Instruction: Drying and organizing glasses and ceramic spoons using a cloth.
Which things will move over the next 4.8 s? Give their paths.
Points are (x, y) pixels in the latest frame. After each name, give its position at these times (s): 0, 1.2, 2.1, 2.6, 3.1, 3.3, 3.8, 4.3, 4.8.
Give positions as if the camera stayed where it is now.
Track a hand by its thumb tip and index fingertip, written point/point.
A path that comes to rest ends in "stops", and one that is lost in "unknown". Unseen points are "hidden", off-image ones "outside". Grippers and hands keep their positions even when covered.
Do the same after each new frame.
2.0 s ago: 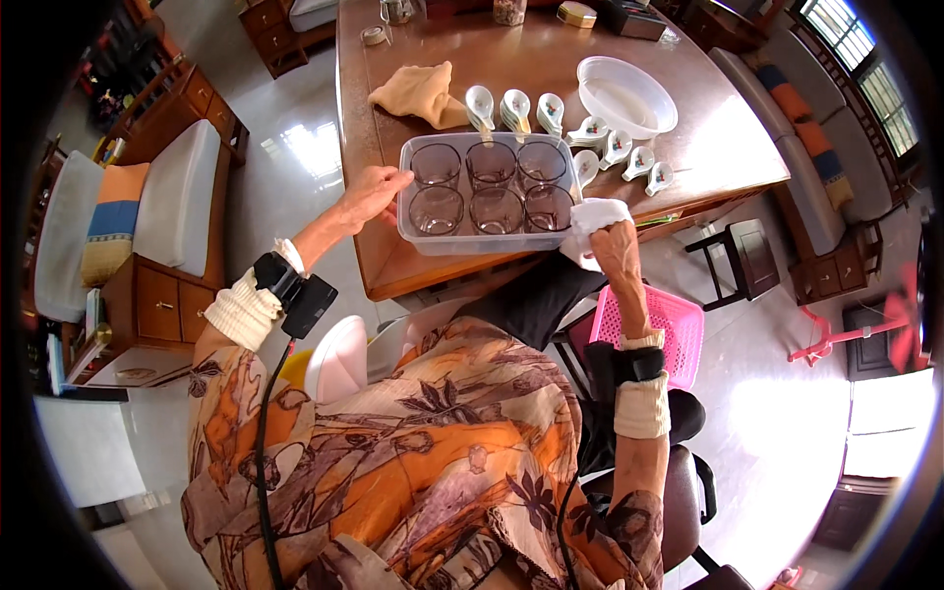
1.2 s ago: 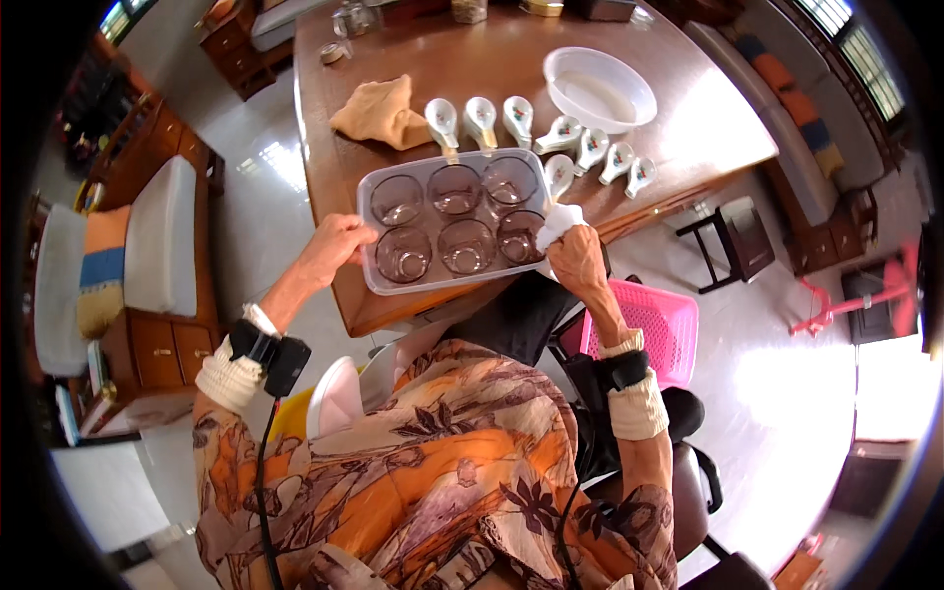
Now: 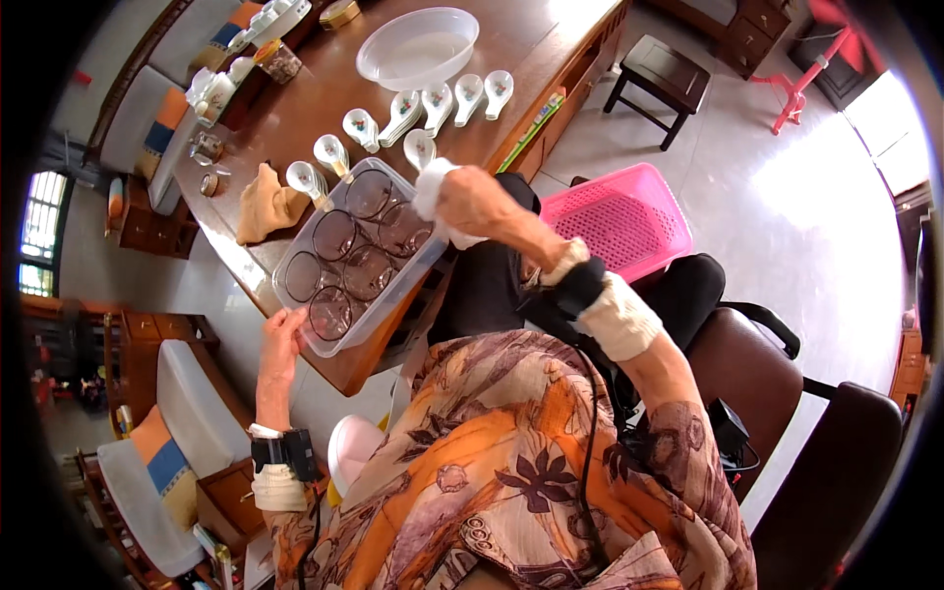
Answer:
clear plastic tray of six glasses: (361, 255) (360, 255) (407, 251) (587, 167) (639, 153) (642, 142) (638, 143) (629, 146) (600, 138)
white cloth: (435, 192) (617, 246) stops
long green printed packet: (533, 130) (533, 130) (533, 130) (533, 130) (533, 130) (533, 130) (533, 130) (544, 108) (564, 79)
left hand: (296, 309)/(302, 315) (311, 304)/(320, 296) (335, 310)/(345, 284) (506, 209)/(518, 197) (592, 180)/(588, 180) (577, 149)/(586, 163) (535, 143)/(543, 151) (507, 125)/(526, 130) (479, 108)/(488, 102)
right hand: (440, 209)/(439, 202) (419, 249)/(433, 219) (490, 252)/(478, 220) (660, 177)/(663, 160) (665, 188)/(674, 169) (668, 172)/(674, 159) (664, 169)/(670, 160) (658, 168)/(669, 162) (630, 157)/(646, 158)

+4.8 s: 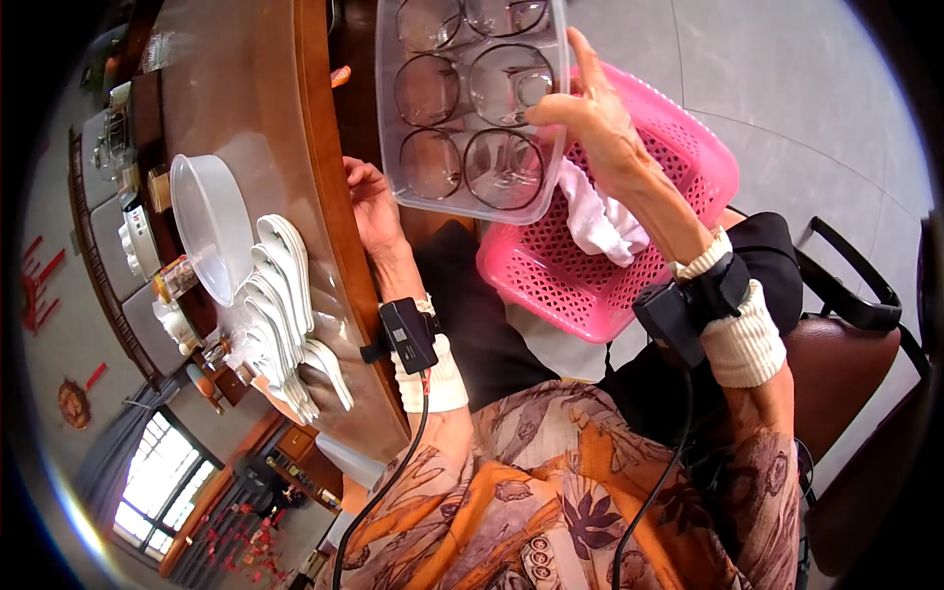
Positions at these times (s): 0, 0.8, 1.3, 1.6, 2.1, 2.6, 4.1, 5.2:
clear plastic tray of six glasses: (470, 97) (454, 113) (420, 113) (407, 118) (369, 137) (363, 149) (406, 147) hidden
white cloth: (599, 218) (599, 218) (599, 218) (599, 218) (599, 218) (599, 218) (599, 218) (574, 198)
pink perforated basket: (608, 214) (608, 214) (608, 214) (608, 214) (608, 214) (608, 214) (608, 214) (593, 181)
long green printed packet: (341, 80) (340, 107) (334, 106) (333, 103) (330, 95) (327, 87) (371, 163) (371, 163)
left hand: (318, 185)/(318, 168) (315, 212)/(314, 189) (324, 222)/(322, 203) (314, 226)/(310, 205) (316, 210)/(317, 182) (311, 214)/(310, 185) (411, 189)/(430, 170) (545, 206)/(525, 183)
right hand: (534, 112)/(572, 46) (511, 117)/(555, 37) (454, 123)/(505, 53) (438, 133)/(483, 57) (379, 180)/(413, 108) (358, 195)/(401, 129) (420, 118)/(429, 105) (605, 194)/(588, 159)

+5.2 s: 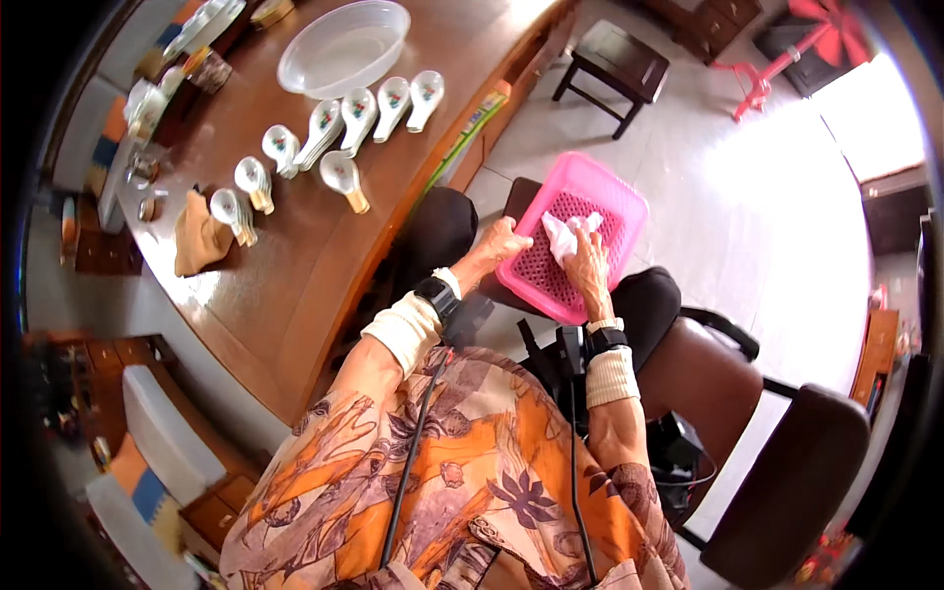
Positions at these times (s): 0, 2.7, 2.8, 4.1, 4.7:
white cloth: (566, 232) (701, 195) (700, 199) (589, 262) (658, 206)
pink perforated basket: (572, 237) (648, 248) (643, 244) (618, 258) (619, 269)
left hand: (528, 243)/(514, 230) (586, 213)/(567, 213) (584, 210)/(564, 209) (587, 211)/(583, 209) (588, 236)/(553, 233)
right hand: (573, 251)/(575, 224) (680, 222)/(677, 203) (680, 231)/(676, 215) (608, 268)/(609, 265) (651, 225)/(654, 194)

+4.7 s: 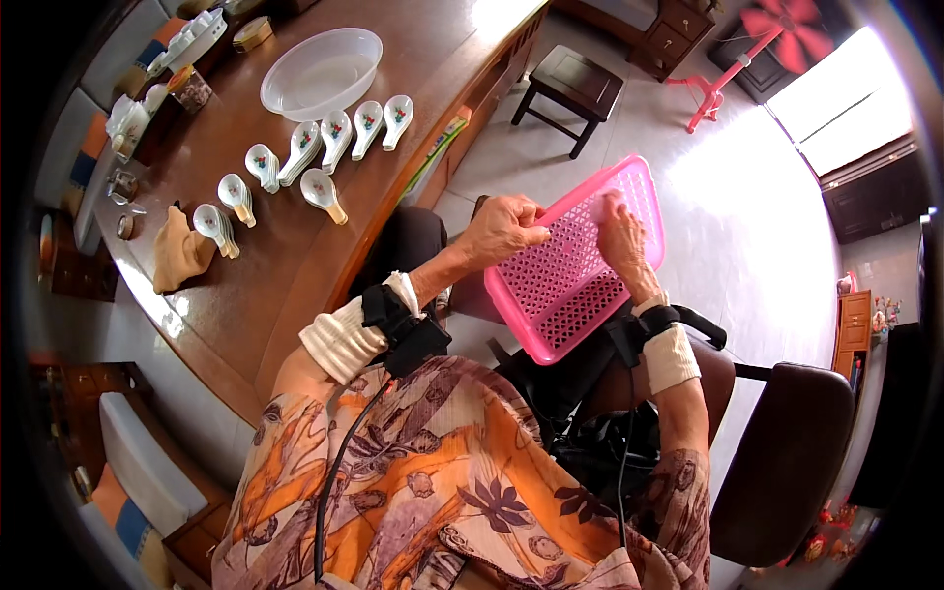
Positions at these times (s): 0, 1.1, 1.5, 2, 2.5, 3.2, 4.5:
white cloth: (609, 208) (332, 257) (241, 321) stops
pink perforated basket: (575, 263) (532, 215) (517, 198) (523, 178) (540, 223) (518, 226) (518, 226)
stack of white floral ceramic spoons: (397, 118) (397, 118) (397, 118) (397, 118) (397, 118) (397, 118) (516, 228)
left hand: (544, 235)/(511, 236) (490, 229)/(491, 228) (477, 203)/(483, 197) (462, 180)/(450, 195) (475, 185)/(466, 175) (402, 131)/(411, 149) (509, 247)/(511, 261)
right hand: (604, 227)/(605, 197) (344, 264)/(316, 230) (283, 258)/(264, 244) (595, 211)/(607, 193) (554, 261)/(562, 256) (520, 241)/(517, 254) (507, 229)/(511, 239)

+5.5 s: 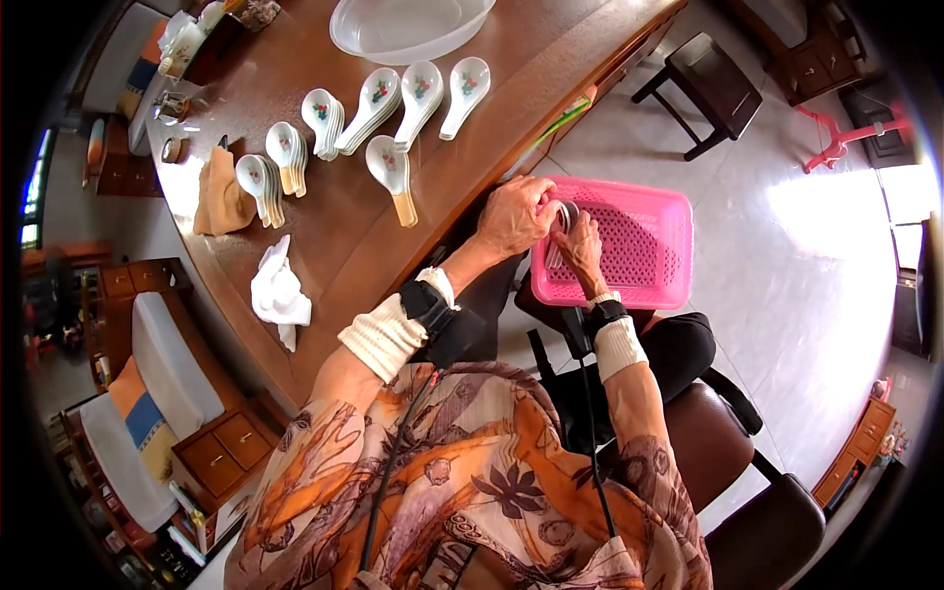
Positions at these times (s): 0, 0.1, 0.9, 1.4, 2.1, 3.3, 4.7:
stack of yellow-handled ceramic spoons: (391, 174) (391, 174) (391, 174) (392, 175) (584, 188) (586, 229) hidden
left hand: (555, 204)/(548, 188) (554, 201)/(548, 187) (556, 196)/(553, 180) (558, 186)/(557, 174) (561, 160)/(570, 157) (558, 166)/(565, 157) (545, 163)/(559, 154)
right hand: (553, 232)/(576, 217) (555, 231)/(577, 218) (437, 191)/(451, 193) (414, 191)/(428, 204) (590, 216)/(586, 228) (586, 241)/(604, 241) (468, 107)/(469, 129)

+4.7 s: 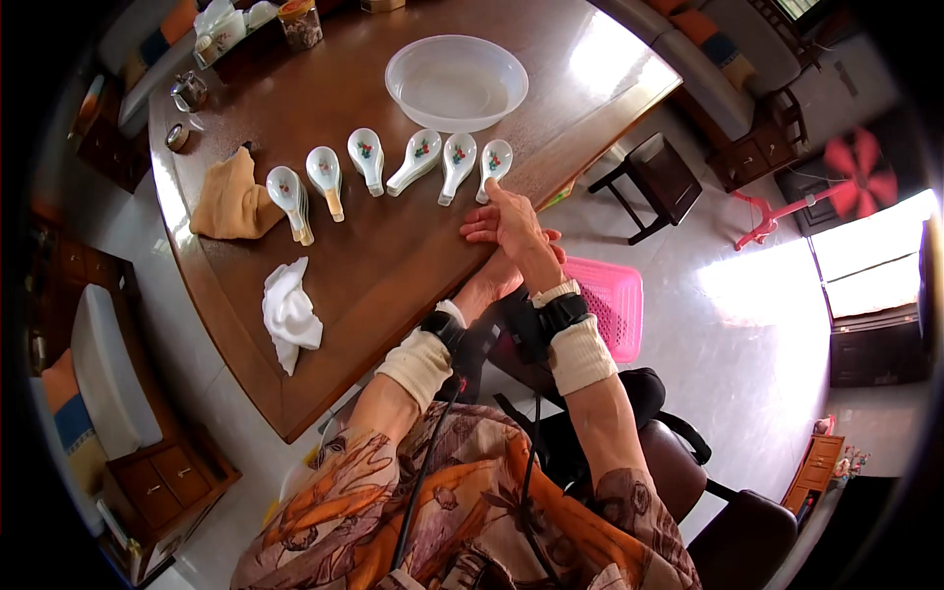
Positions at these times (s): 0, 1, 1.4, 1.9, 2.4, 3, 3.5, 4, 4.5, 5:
stack of white floral ceramic spoons: (494, 165) (522, 166) (599, 239) (575, 297) (568, 302) (570, 301) (566, 306) hidden hidden hidden
left hand: (535, 234)/(545, 228) (523, 243)/(534, 236) (549, 238)/(558, 232) (539, 239)/(547, 234) (546, 239)/(554, 235) (544, 240)/(551, 235) (548, 242)/(555, 236) (525, 238)/(537, 233) (527, 244)/(548, 239) (522, 248)/(546, 246)
right hand: (490, 179)/(478, 198) (504, 193)/(495, 198) (586, 267)/(581, 269) (566, 314)/(561, 321) (552, 318)/(568, 320) (556, 323)/(567, 317) (578, 262)/(579, 260) (489, 215)/(483, 216) (458, 177)/(444, 199) (455, 176)/(452, 192)

